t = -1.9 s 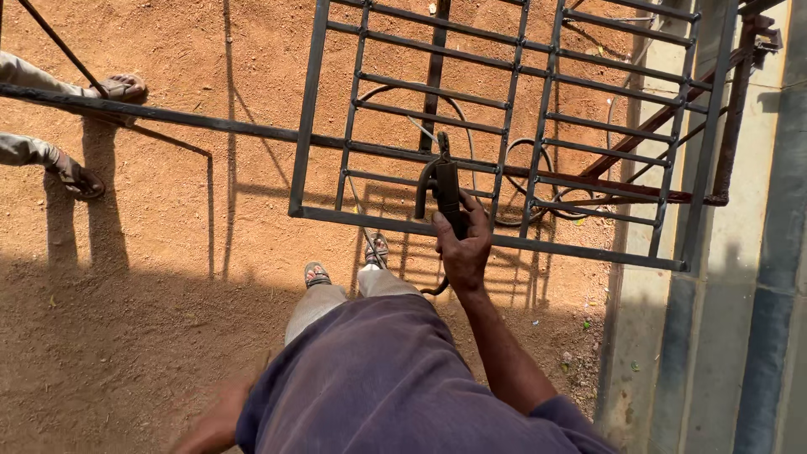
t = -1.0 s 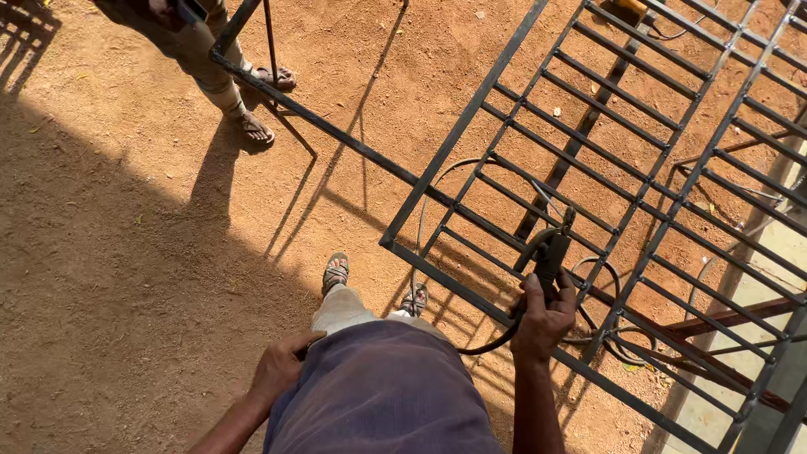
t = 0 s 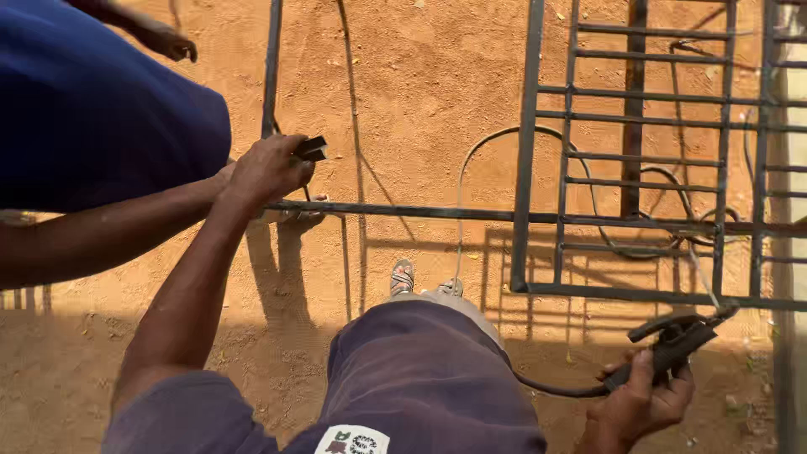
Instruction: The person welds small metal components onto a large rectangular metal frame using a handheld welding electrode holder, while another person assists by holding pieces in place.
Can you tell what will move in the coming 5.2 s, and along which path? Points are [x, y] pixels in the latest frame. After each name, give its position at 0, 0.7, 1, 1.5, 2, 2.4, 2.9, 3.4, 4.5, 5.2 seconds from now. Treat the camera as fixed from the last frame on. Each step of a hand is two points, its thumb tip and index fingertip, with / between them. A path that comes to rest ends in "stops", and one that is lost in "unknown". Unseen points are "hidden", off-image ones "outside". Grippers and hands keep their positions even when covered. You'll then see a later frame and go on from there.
black welding electrode holder with cable: [675, 348] [649, 318] [655, 336] [526, 333] [495, 281] [494, 243] [492, 225] [499, 224] [500, 215] [499, 209]
short dark metal channel piece: [309, 149] [492, 174] [471, 172] [419, 116] [484, 130] [490, 135] stops
left hand: [308, 168]/[302, 157] [435, 170]/[433, 158] [444, 191]/[443, 177] [405, 156]/[406, 152] [471, 163]/[480, 153] [484, 160]/[490, 149] stops
right hand: [646, 354]/[671, 344] [625, 326]/[644, 318] [627, 341]/[647, 334] [503, 328]/[524, 333] [472, 279]/[494, 282] [471, 244]/[494, 244] [470, 229]/[496, 229] [477, 226]/[502, 228] [479, 220]/[502, 221] [477, 215]/[503, 216]

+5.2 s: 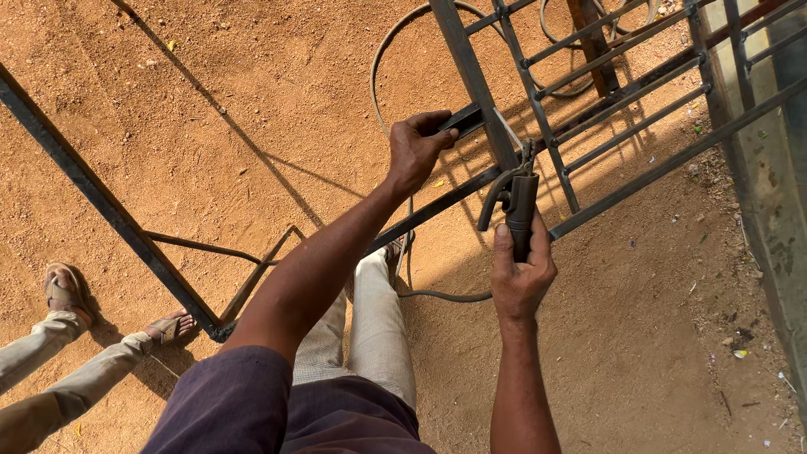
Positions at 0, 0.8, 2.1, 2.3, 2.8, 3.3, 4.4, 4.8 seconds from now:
black welding electrode holder with cable: [521, 206] [520, 208] [491, 207] [490, 207] [490, 205] [492, 206] [534, 227] [561, 229]
left hand: [453, 133]/[448, 113] [455, 132]/[448, 112] [453, 133]/[448, 114] [453, 132]/[447, 113] [455, 131]/[452, 118] [453, 132]/[428, 98] [452, 130]/[435, 97] [453, 131]/[441, 104]
right hand: [503, 231]/[527, 208] [503, 229]/[530, 204] [481, 229]/[508, 205] [480, 229]/[507, 206] [480, 228]/[508, 205] [480, 228]/[508, 205] [514, 249]/[538, 234] [541, 253]/[558, 235]

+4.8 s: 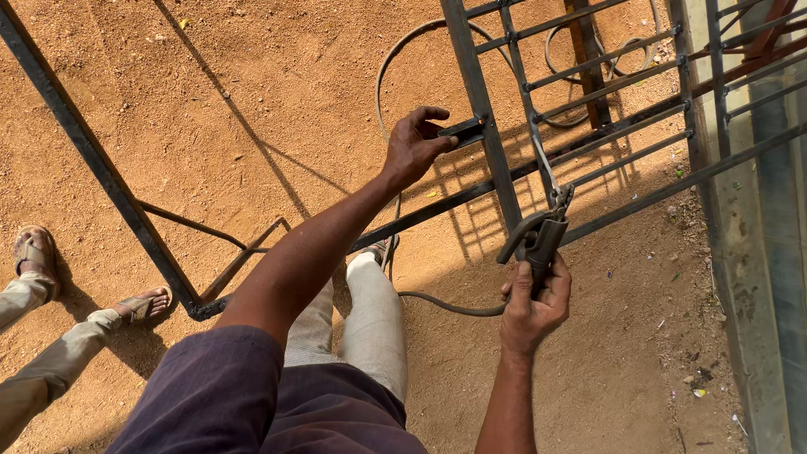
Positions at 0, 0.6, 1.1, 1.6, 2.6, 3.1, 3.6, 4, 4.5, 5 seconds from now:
black welding electrode holder with cable: [545, 245] [514, 226] [496, 207] [496, 202] [495, 202] [493, 198] [478, 202] [480, 197] [484, 195] [503, 222]
left hand: [454, 142]/[446, 115] [447, 146]/[425, 132] [444, 161]/[441, 157] [444, 160]/[442, 159] [444, 161]/[438, 153] [444, 161]/[437, 152] [446, 158]/[439, 151] [444, 159]/[438, 153] stops
right hand: [524, 264]/[541, 251] [510, 256]/[534, 227] [498, 234]/[516, 201] [501, 227]/[516, 195] [499, 231]/[515, 197] [495, 228]/[513, 193] [483, 234]/[499, 200] [484, 228]/[502, 194] [486, 226]/[503, 192] [503, 249]/[520, 220]

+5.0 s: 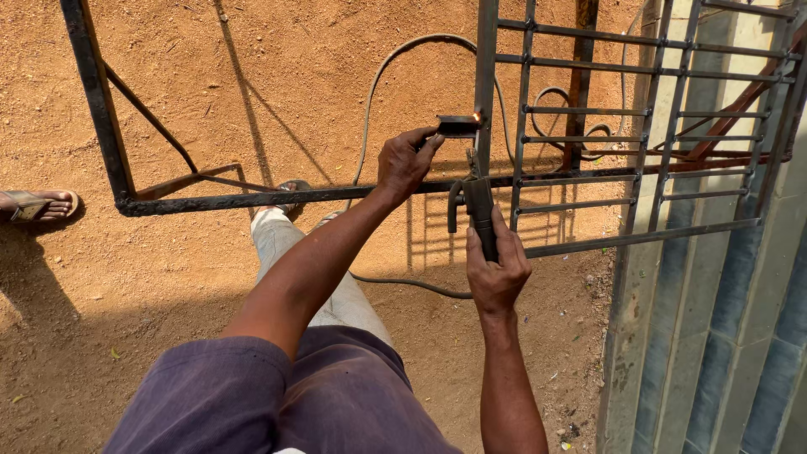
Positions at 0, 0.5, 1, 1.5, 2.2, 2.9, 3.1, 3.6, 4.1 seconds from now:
black welding electrode holder with cable: [479, 207] [478, 202] [476, 197] [476, 195] [476, 194] [477, 194] [488, 194] [498, 180] [493, 176]
left hand: [439, 143]/[435, 137] [440, 142]/[417, 109] [425, 141]/[414, 108] [415, 139]/[408, 107] [418, 139]/[407, 114] [433, 134]/[428, 128] [437, 138]/[433, 138] [434, 137]/[430, 136] [422, 137]/[418, 129]
right hand: [472, 232]/[495, 209] [473, 226]/[495, 203] [471, 221]/[493, 198] [473, 219]/[494, 197] [472, 218]/[493, 194] [472, 222]/[494, 198] [479, 219]/[504, 196] [492, 206]/[512, 182] [490, 198]/[503, 173]

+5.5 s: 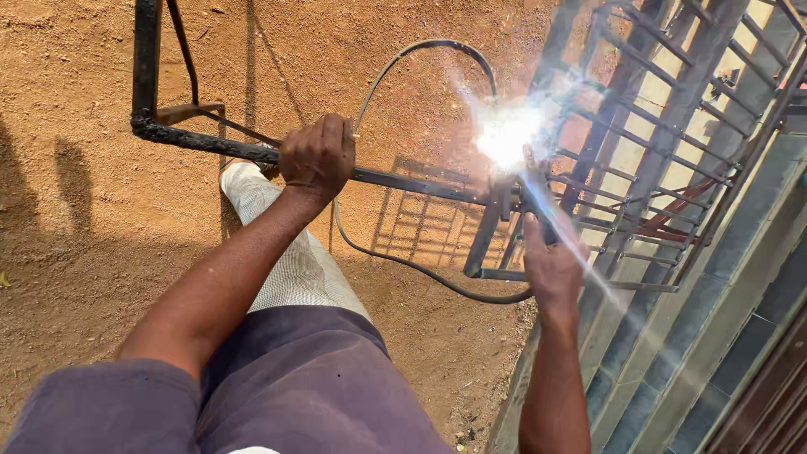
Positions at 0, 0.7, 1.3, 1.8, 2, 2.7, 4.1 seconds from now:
black welding electrode holder with cable: [536, 199] [538, 198] [530, 192] [533, 191] [547, 193] [535, 193] [554, 367]
left hand: [350, 121]/[338, 133] [346, 123]/[338, 119] [350, 122]/[339, 124] [347, 123]/[338, 125] [348, 123]/[338, 120] [348, 121]/[339, 124] [378, 151]/[362, 139]
right hand: [530, 219]/[547, 195] [535, 221]/[558, 197] [527, 213]/[549, 188] [532, 211]/[552, 188] [540, 212]/[562, 190] [529, 213]/[549, 188] [527, 369]/[536, 366]

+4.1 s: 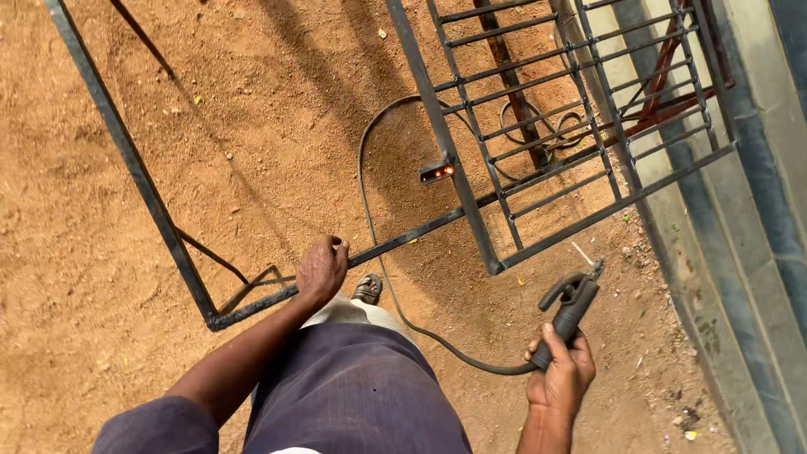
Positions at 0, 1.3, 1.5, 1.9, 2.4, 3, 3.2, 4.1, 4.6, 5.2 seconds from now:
black welding electrode holder with cable: [571, 311] [600, 319] [536, 311] [426, 269] [350, 223] [333, 228] [314, 206] outside outside outside
left hand: [347, 244]/[335, 243] [359, 243]/[347, 248] [361, 246]/[351, 251] [388, 240]/[377, 244] [354, 230]/[346, 236] [337, 217]/[338, 234] [310, 198]/[312, 222] outside outside outside
right hand: [548, 328]/[559, 320] [584, 325]/[584, 325] [526, 315]/[529, 318] [425, 279]/[429, 270] [363, 243]/[361, 230] [382, 327]/[386, 318] [417, 409]/[422, 399] outside outside outside

